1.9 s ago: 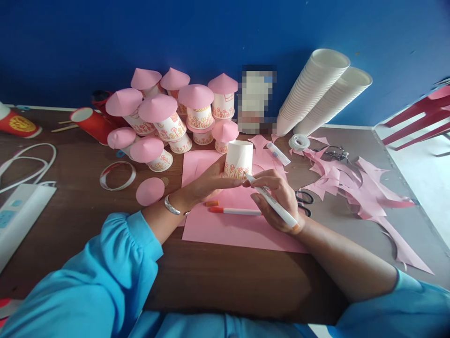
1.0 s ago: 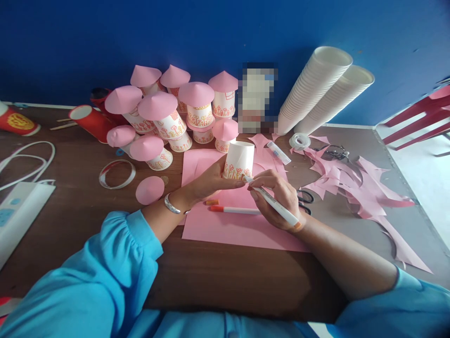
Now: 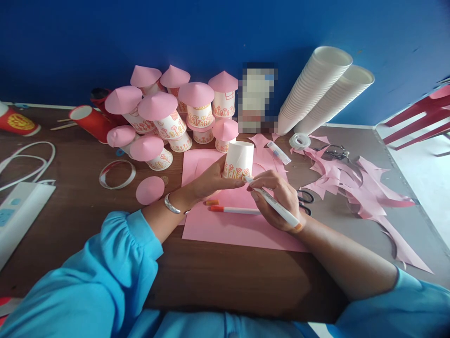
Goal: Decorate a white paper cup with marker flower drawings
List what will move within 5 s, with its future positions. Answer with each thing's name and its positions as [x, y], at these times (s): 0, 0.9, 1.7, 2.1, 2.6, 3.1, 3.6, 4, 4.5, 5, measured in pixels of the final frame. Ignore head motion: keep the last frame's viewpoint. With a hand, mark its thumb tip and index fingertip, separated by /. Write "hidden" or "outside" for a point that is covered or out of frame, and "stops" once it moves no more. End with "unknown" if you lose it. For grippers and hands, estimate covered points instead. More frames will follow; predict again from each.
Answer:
left hand: [251, 184]/[246, 166] [252, 185]/[248, 163] [251, 183]/[253, 160] [250, 184]/[253, 158] [250, 183]/[253, 160] [248, 178]/[255, 161] [252, 185]/[252, 166] [252, 183]/[250, 168] [250, 186]/[255, 163] [249, 184]/[251, 165]

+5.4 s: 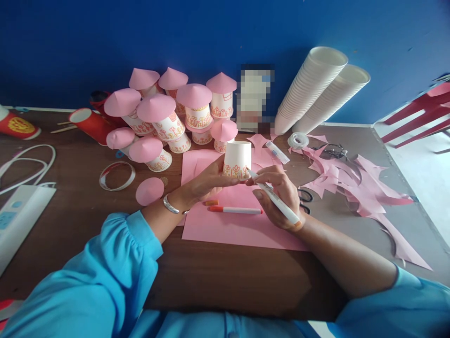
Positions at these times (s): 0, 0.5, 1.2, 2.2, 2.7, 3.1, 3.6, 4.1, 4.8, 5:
left hand: [249, 180]/[254, 161] [252, 187]/[251, 166] [246, 183]/[250, 163] [246, 183]/[251, 161] [250, 181]/[251, 164] [250, 189]/[252, 167] [251, 185]/[248, 170] [248, 187]/[250, 166] stops

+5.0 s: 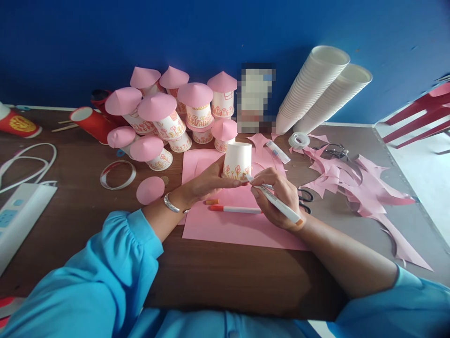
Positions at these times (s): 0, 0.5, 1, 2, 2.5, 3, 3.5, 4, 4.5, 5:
white marker with orange end: [275, 200] [276, 199] [279, 202] [275, 201] [275, 201] [277, 196] [275, 198] [281, 184] [276, 176] [278, 174]
left hand: [248, 184]/[252, 162] [251, 181]/[255, 160] [252, 186]/[250, 169] [250, 188]/[252, 166] [249, 184]/[249, 169] [251, 179]/[251, 168] [255, 184]/[253, 170] [238, 175]/[245, 164] [233, 175]/[249, 165] [230, 176]/[251, 167]
right hand: [254, 187]/[251, 188] [254, 189]/[253, 186] [255, 190]/[253, 188] [254, 189]/[250, 188] [254, 188]/[249, 188] [257, 187]/[254, 179] [256, 195]/[251, 183] [265, 179]/[258, 167] [243, 186]/[260, 158] [239, 194]/[262, 153]

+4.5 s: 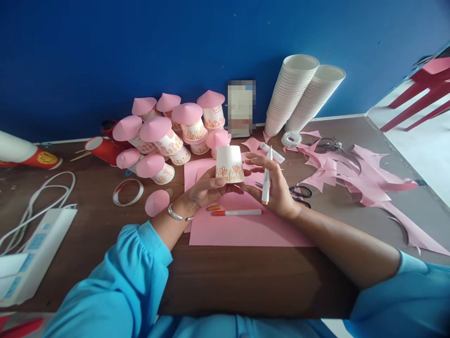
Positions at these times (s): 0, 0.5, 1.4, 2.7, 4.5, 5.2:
white paper cup with flower drawings: [229, 164] [237, 172] [238, 172] [232, 167] [228, 173] [230, 171]
left hand: [227, 181]/[243, 169] [224, 182]/[245, 171] [238, 191]/[250, 171] [249, 187]/[235, 155] [230, 174]/[235, 164] [238, 174]/[238, 166]
right hand: [240, 190]/[250, 162] [236, 197]/[250, 158] [236, 194]/[252, 152] [240, 189]/[248, 158] unknown

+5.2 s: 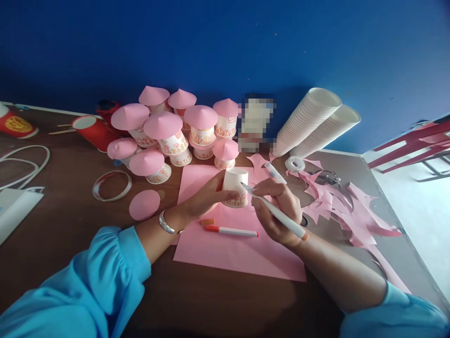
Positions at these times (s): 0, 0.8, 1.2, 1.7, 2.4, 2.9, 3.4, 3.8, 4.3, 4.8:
white marker with orange end: [275, 211] [268, 219] [265, 218] [264, 217] [269, 215] [272, 211] [274, 210] [274, 211] [272, 215] [274, 220]
left hand: [245, 194]/[243, 183] [249, 203]/[242, 186] [252, 201]/[245, 189] [251, 204]/[243, 188] [247, 201]/[239, 186] [245, 198]/[239, 190] [238, 200]/[241, 190] [239, 198]/[241, 189] [238, 195]/[239, 189] [242, 194]/[239, 188]
right hand: [254, 199]/[255, 198] [248, 203]/[245, 201] [247, 202]/[243, 201] [247, 202]/[245, 202] [251, 198]/[250, 198] [254, 195]/[252, 197] [255, 195]/[254, 195] [255, 195]/[254, 197] [254, 199]/[252, 201] [253, 204]/[251, 204]

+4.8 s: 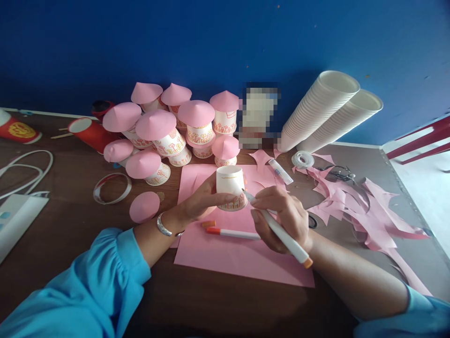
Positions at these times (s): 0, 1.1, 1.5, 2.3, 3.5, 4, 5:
white marker with orange end: [277, 228] [266, 228] [266, 226] [264, 231] [267, 234] [269, 234] [271, 231]
left hand: [242, 198]/[240, 190] [248, 206]/[243, 190] [246, 202]/[243, 189] [230, 182]/[245, 179] [225, 176]/[243, 178] [224, 173]/[249, 176] unknown

